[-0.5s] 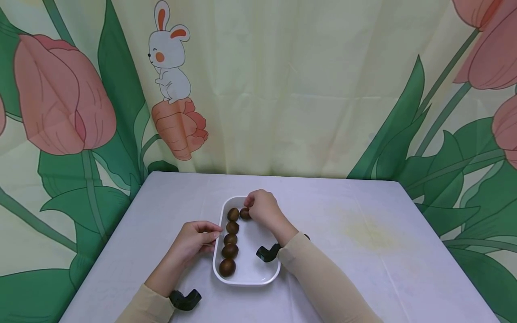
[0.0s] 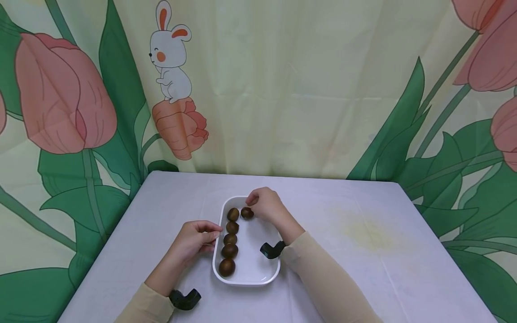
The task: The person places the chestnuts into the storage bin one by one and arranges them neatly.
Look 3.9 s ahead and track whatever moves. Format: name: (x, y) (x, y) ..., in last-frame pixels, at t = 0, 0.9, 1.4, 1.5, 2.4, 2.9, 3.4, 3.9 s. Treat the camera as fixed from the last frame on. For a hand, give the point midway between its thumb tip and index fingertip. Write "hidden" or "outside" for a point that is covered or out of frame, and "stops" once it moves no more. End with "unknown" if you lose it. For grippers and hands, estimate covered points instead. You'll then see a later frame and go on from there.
right hand: (252, 207) (267, 208) (284, 213) (288, 214) (311, 232) (314, 244) (312, 240) (306, 241)

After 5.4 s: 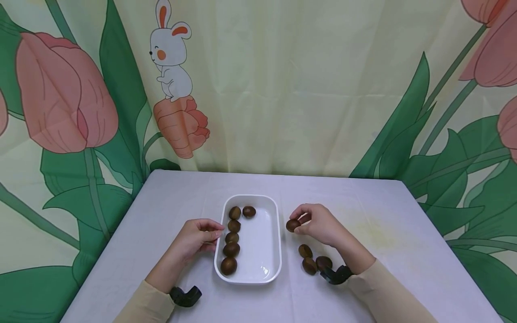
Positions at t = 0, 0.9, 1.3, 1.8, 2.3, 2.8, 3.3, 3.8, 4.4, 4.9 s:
brown chestnut: (293, 225) (268, 213) (259, 214) (252, 214) (246, 217) (247, 223) stops
right hand: (295, 227) (270, 215) (260, 215) (253, 215) (248, 219) (251, 224) (251, 226) (250, 224) (251, 220) (257, 217)

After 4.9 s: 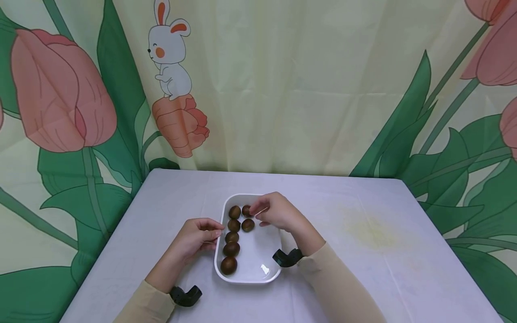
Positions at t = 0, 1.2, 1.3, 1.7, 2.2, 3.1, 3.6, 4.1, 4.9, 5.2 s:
brown chestnut: (305, 250) (305, 250) (305, 250) (305, 250) (304, 250) (299, 242) (292, 231) (274, 224) (252, 221) (247, 223)
right hand: (257, 216) (300, 236) (303, 239) (307, 248) (302, 252) (300, 244) (293, 233) (276, 225) (252, 221) (248, 223)

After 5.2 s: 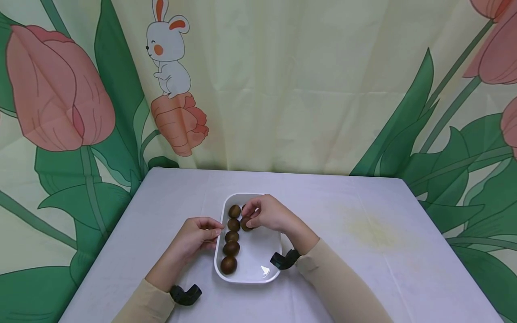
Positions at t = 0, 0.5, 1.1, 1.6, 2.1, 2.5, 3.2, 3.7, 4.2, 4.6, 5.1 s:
brown chestnut: (247, 223) (244, 227) (246, 235) stops
right hand: (248, 223) (245, 227) (247, 234) (247, 237) (248, 232) (249, 231) (255, 227) (270, 227) (291, 233) (306, 245) (317, 253)

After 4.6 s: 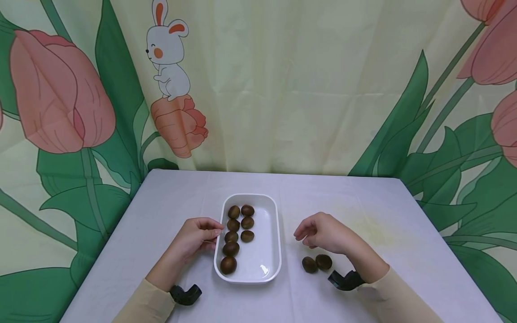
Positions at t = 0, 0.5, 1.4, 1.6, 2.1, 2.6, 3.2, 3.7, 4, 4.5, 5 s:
brown chestnut: (323, 262) (323, 262) (322, 261) (320, 260) (315, 250) (304, 243) (280, 239) (261, 234) (253, 232) (246, 239) (247, 242)
right hand: (304, 244) (315, 252) (325, 262) (324, 260) (319, 252) (306, 245) (283, 239) (263, 233) (256, 232) (249, 238) (249, 242)

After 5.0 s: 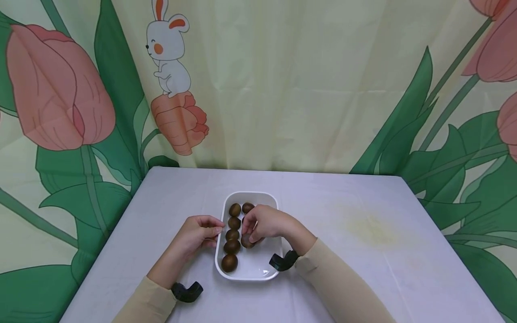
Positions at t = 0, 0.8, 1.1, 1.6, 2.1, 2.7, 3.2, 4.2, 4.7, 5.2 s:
brown chestnut: (311, 263) (311, 263) (311, 263) (311, 263) (311, 263) (311, 263) (311, 263) (311, 262) (308, 260) (304, 252)
right hand: (250, 240) (250, 241) (251, 242) (255, 232) (265, 225) (289, 227) (306, 240) (311, 261) (309, 259) (304, 252)

